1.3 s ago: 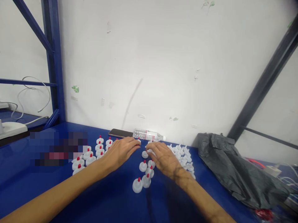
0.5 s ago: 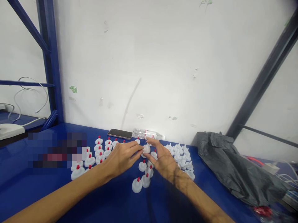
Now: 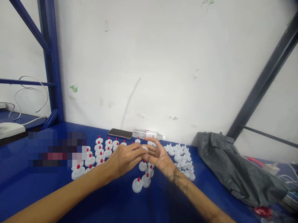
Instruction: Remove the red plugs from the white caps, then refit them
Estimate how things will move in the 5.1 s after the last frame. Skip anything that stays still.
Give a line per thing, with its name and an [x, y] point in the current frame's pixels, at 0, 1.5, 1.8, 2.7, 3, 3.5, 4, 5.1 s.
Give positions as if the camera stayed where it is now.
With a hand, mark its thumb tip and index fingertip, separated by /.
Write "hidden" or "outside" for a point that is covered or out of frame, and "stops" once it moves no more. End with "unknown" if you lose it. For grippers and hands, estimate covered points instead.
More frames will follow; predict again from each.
white plastic cap: hidden hidden [157, 141] [147, 149] [144, 152] [144, 152] [154, 143] [149, 149]
small red plug: hidden hidden [134, 147] [142, 148] [140, 151] [145, 146] [150, 141] [150, 145]
left hand: [143, 153]/[147, 153] [129, 152]/[129, 154] [132, 149]/[134, 150] [141, 149]/[143, 150] [138, 149]/[139, 156] [139, 149]/[136, 159] [134, 144]/[134, 148] [130, 153]/[131, 154]
right hand: [142, 157]/[144, 140] [154, 142]/[153, 144] [156, 143]/[153, 141] [146, 154]/[146, 149] [144, 155]/[144, 152] [146, 157]/[140, 149] [152, 144]/[148, 134] [148, 141]/[148, 143]

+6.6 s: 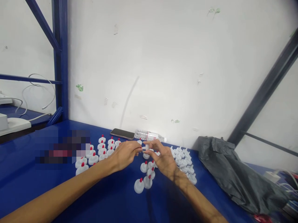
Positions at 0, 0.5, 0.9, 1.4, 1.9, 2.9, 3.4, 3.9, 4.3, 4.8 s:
white plastic cap: [146, 147] [147, 147] [168, 143] hidden hidden hidden hidden hidden hidden hidden
white plastic cap: hidden hidden hidden hidden [160, 142] [148, 152] [148, 149] [146, 152] [146, 152] [161, 141]
left hand: [140, 148]/[139, 154] [143, 144]/[144, 149] [138, 153]/[139, 153] [127, 150]/[125, 153] [129, 152]/[128, 154] [141, 149]/[142, 150] [143, 147]/[144, 146] [140, 149]/[138, 156] [140, 148]/[137, 156] [131, 145]/[129, 150]
right hand: [147, 150]/[149, 149] [146, 149]/[147, 149] [167, 141]/[167, 143] [165, 145]/[166, 151] [159, 144]/[156, 140] [144, 159]/[143, 148] [146, 154]/[146, 143] [144, 157]/[142, 153] [144, 157]/[143, 157] [158, 143]/[156, 139]

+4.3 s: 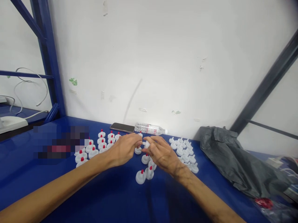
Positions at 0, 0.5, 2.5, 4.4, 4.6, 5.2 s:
white plastic cap: [147, 144] [162, 133] hidden hidden hidden hidden
left hand: [140, 141]/[137, 149] [131, 138]/[129, 143] [127, 147]/[128, 148] [131, 144]/[132, 145] [132, 143]/[134, 144] [136, 142]/[136, 144]
right hand: [145, 149]/[144, 150] [159, 135]/[157, 131] unknown

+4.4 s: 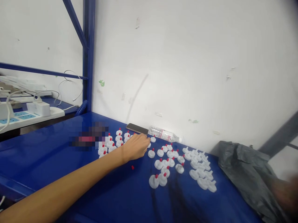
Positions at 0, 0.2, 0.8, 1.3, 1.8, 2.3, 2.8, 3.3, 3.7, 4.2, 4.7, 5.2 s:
white plastic cap: [185, 151] [185, 151] [186, 150] [182, 146] [170, 154] [170, 150] [170, 152] [177, 150] [188, 147] [186, 152] hidden hidden
small red plug: hidden hidden hidden hidden hidden hidden hidden [139, 155] hidden hidden hidden [152, 147]
left hand: [145, 145]/[146, 146] [146, 145]/[148, 146] [151, 144]/[150, 146] [156, 145]/[156, 145] [162, 155]/[165, 156] [164, 152]/[161, 151] [165, 155]/[163, 156] [148, 137]/[148, 140] [145, 144]/[142, 146] unknown

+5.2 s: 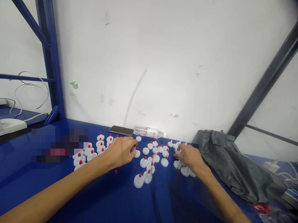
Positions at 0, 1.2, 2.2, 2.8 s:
white plastic cap: [178, 153] [154, 156] stops
left hand: [132, 148]/[132, 152] [143, 154]/[150, 153] [146, 152]/[145, 157] [146, 152]/[144, 158]
right hand: [177, 155]/[178, 152] [153, 157]/[149, 148] [152, 160]/[151, 147] [150, 159]/[147, 147]

